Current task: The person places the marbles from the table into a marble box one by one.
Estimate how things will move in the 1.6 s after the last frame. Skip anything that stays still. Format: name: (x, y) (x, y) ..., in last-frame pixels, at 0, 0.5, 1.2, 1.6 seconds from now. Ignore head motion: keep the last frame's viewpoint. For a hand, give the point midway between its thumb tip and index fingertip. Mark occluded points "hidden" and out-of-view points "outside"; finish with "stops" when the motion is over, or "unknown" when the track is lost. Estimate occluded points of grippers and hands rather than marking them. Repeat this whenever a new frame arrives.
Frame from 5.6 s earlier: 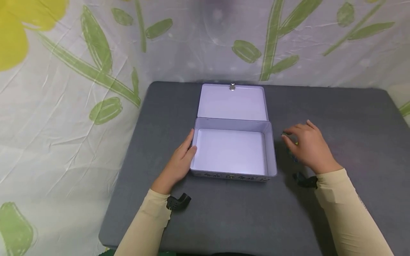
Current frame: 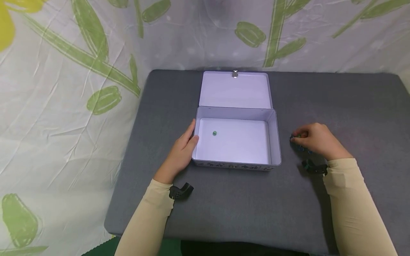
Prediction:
blue glass marble: (291, 139) (290, 133) (279, 115) (261, 107)
right hand: (287, 138) (286, 132) (277, 115) (259, 109)

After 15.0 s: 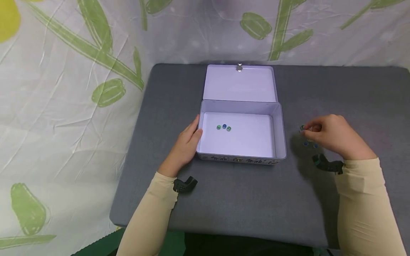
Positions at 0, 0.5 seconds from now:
blue glass marble: (302, 130) (288, 120)
right hand: (298, 132) (286, 121)

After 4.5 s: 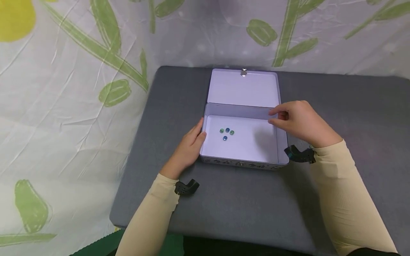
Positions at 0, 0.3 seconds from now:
right hand: (265, 120) (282, 126)

